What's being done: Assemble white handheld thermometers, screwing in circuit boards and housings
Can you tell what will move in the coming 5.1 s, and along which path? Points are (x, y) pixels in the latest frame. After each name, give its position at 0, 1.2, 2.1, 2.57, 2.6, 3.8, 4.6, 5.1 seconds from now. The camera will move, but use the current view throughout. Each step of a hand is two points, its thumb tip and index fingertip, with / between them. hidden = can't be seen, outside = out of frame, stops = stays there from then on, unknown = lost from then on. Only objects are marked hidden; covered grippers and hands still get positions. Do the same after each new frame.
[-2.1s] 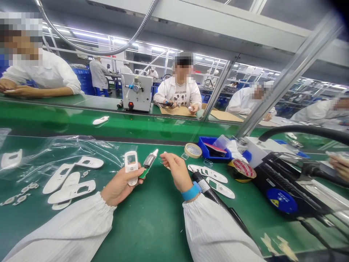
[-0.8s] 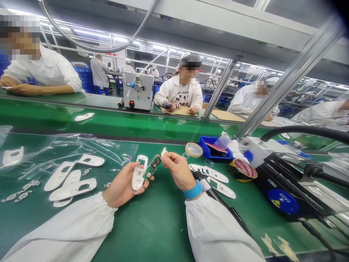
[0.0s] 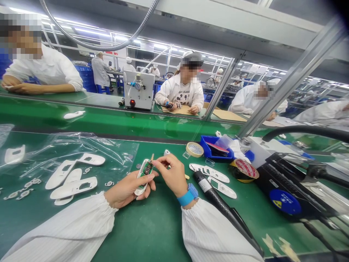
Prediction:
white thermometer front housing: (143, 178) (144, 175) (138, 163) (139, 162) (139, 162) (143, 169) stops
green circuit board with display and probe: (147, 171) (147, 171) (143, 155) (143, 155) (143, 155) (148, 161) stops
left hand: (155, 173)/(158, 175) (153, 171)/(154, 170) (139, 157)/(145, 157) (138, 157)/(145, 157) (138, 157)/(145, 158) (145, 163)/(151, 163) stops
right hand: (155, 161)/(156, 165) (153, 163)/(154, 166) (152, 167)/(153, 156) (150, 171)/(151, 165) (150, 172)/(151, 165) (152, 164)/(153, 164) (153, 160)/(154, 161) (154, 161)/(154, 162)

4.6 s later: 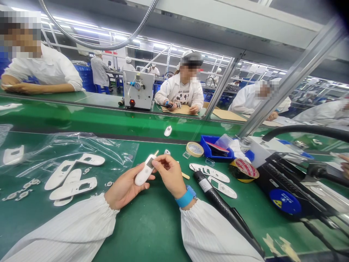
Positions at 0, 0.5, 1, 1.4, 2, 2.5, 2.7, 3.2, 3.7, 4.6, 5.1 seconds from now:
white thermometer front housing: (145, 170) (145, 171) (146, 171) (144, 166) (144, 170) (144, 171) (145, 172) (147, 179) stops
green circuit board with display and probe: (150, 163) (150, 163) (151, 164) (148, 159) (145, 163) (145, 165) (146, 167) (148, 174) stops
black electric screwdriver: (217, 201) (217, 201) (217, 201) (217, 201) (217, 201) (227, 210) (235, 228) (251, 184) (200, 182) (186, 193) (179, 195)
left hand: (147, 165)/(153, 163) (147, 165)/(154, 164) (147, 165)/(154, 165) (143, 161)/(150, 161) (150, 170)/(151, 167) stops
right hand: (153, 160)/(155, 161) (154, 161)/(154, 162) (158, 156)/(162, 151) (160, 156)/(167, 148) (186, 185)/(183, 181) (229, 207)/(212, 208) (225, 212)/(213, 210) (319, 201)/(224, 148) (232, 196)/(185, 158) (216, 220)/(176, 176) (210, 221)/(168, 177)

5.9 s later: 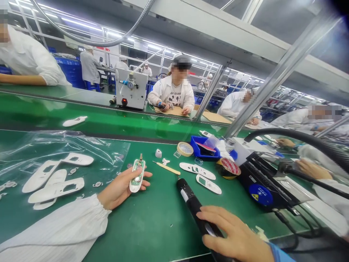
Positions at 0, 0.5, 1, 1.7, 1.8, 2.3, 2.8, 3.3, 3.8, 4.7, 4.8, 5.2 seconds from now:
white thermometer front housing: (137, 176) (139, 181) (137, 185) (136, 188) (136, 188) (138, 187) (139, 176) (140, 174) (141, 175) (143, 178) stops
green circuit board with display and probe: (137, 172) (140, 177) (139, 181) (137, 187) (138, 187) (139, 187) hidden hidden hidden hidden hidden hidden
small white probe tip cover: (165, 162) (165, 162) (163, 152) (153, 165) (152, 167) (152, 171) (148, 171) (150, 173) (151, 174) (151, 175) (152, 176) (153, 178)
black electric screwdriver: (201, 217) (211, 209) hidden hidden hidden (204, 199) stops
left hand: (144, 168)/(147, 168) (148, 173)/(148, 176) (147, 174)/(148, 180) (147, 171)/(148, 182) (147, 172)/(149, 182) (148, 175)/(149, 183) (146, 171)/(148, 177) (143, 172)/(151, 170) (144, 176)/(151, 172) (145, 179)/(154, 172) stops
right hand: (210, 235)/(203, 238) (193, 177)/(186, 171) (160, 153)/(161, 153) (154, 165)/(149, 161) (154, 168)/(148, 162) (153, 173)/(153, 166) (153, 170)/(152, 167) (154, 174)/(154, 171) (156, 174)/(154, 172) (157, 176)/(155, 175) (157, 177)/(155, 176) (158, 179)/(156, 178)

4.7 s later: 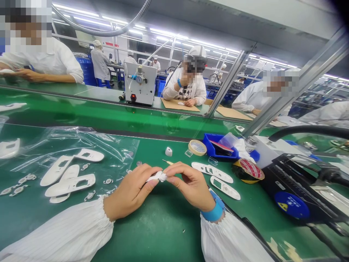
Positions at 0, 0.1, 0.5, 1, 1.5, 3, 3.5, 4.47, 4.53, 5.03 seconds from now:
white thermometer front housing: (153, 178) (153, 179) (153, 180) (153, 178) (154, 179) (153, 181) (149, 179) (147, 189) (149, 200) hidden
green circuit board with display and probe: hidden hidden hidden hidden hidden hidden hidden (143, 192) (144, 203) hidden
small white probe tip cover: (162, 177) (162, 177) (163, 180) (162, 177) (163, 177) (163, 177) (159, 174) (159, 180) (163, 193) hidden
left hand: (155, 180)/(164, 172) (155, 181)/(165, 173) (156, 181)/(167, 174) (157, 180)/(167, 173) (158, 180)/(170, 173) (158, 184)/(167, 177) (158, 180)/(158, 182) (155, 189)/(160, 183) (156, 202)/(163, 191) outside/(159, 214)
right hand: (168, 178)/(166, 177) (168, 179)/(166, 178) (170, 181)/(167, 180) (168, 178)/(165, 177) (167, 176)/(165, 173) (164, 176)/(165, 173) (160, 172)/(161, 169) (172, 172)/(168, 168) (154, 167)/(151, 164) (71, 198)/(68, 182)

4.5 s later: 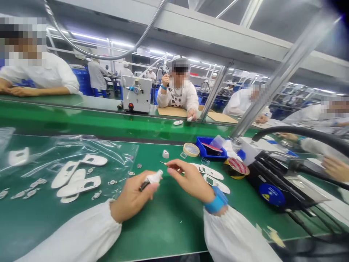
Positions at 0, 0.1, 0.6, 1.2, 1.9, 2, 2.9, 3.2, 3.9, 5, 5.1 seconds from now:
white thermometer front housing: (148, 183) (150, 191) hidden hidden (133, 176) (136, 175) (140, 170) (141, 168) (145, 177) (149, 176) (149, 176)
green circuit board with display and probe: (145, 186) (146, 194) hidden hidden (133, 171) (136, 170) (138, 167) (140, 166) (145, 177) hidden hidden
small white probe tip cover: (158, 175) (161, 185) hidden hidden (135, 154) (137, 154) (134, 154) (133, 153) (142, 159) (146, 162) (146, 162)
white thermometer back cover: (79, 186) (79, 186) (75, 191) (88, 166) (163, 186) (162, 192) (161, 188) (160, 178) (153, 175) stops
left hand: (155, 182)/(159, 178) (156, 191)/(161, 184) (148, 234)/(159, 194) (141, 223)/(156, 191) (129, 156)/(141, 157) (133, 157)/(143, 157) (134, 156)/(143, 155) (135, 156)/(142, 155) (147, 164)/(153, 163) (152, 173)/(153, 161) (152, 172)/(154, 162)
right hand: (168, 169)/(165, 167) (153, 167)/(150, 164) (79, 198)/(76, 184) (97, 163)/(87, 165) (154, 175)/(153, 173) (155, 184)/(152, 178) (160, 194)/(161, 187) (159, 182)/(160, 182) (152, 178)/(153, 178) (152, 181)/(149, 178) (152, 181)/(149, 178)

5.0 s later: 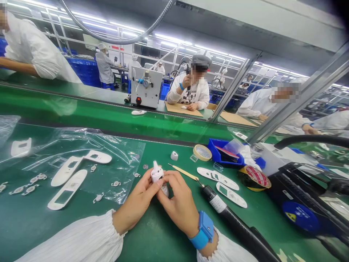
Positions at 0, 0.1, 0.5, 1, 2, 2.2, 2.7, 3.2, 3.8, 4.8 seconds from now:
white thermometer front housing: (158, 182) (158, 182) (158, 182) (159, 184) (167, 183) (167, 183) (165, 179) (165, 173) (165, 172) (170, 176)
small white probe tip cover: (155, 166) (155, 166) (156, 167) (152, 164) (152, 176) (152, 177) (152, 173) (147, 169) hidden (156, 175)
white thermometer back cover: (160, 180) (160, 180) (161, 181) (161, 183) (167, 180) (167, 181) (165, 178) (166, 174) (165, 172) (170, 178)
left hand: (162, 179)/(162, 165) (162, 179)/(163, 166) (164, 180)/(164, 167) (157, 172)/(163, 166) (160, 183)/(164, 175) (162, 183)/(165, 178) (161, 177)/(161, 171) (157, 173)/(158, 165) (155, 167)/(156, 160) (159, 176)/(163, 173)
right hand: (161, 188)/(158, 185) (161, 188)/(158, 184) (160, 187)/(159, 181) (161, 183)/(157, 177) (168, 185)/(165, 179) (168, 183)/(164, 180) (165, 180)/(163, 174) (175, 179)/(171, 167) (173, 176)/(171, 164) (175, 172)/(169, 173)

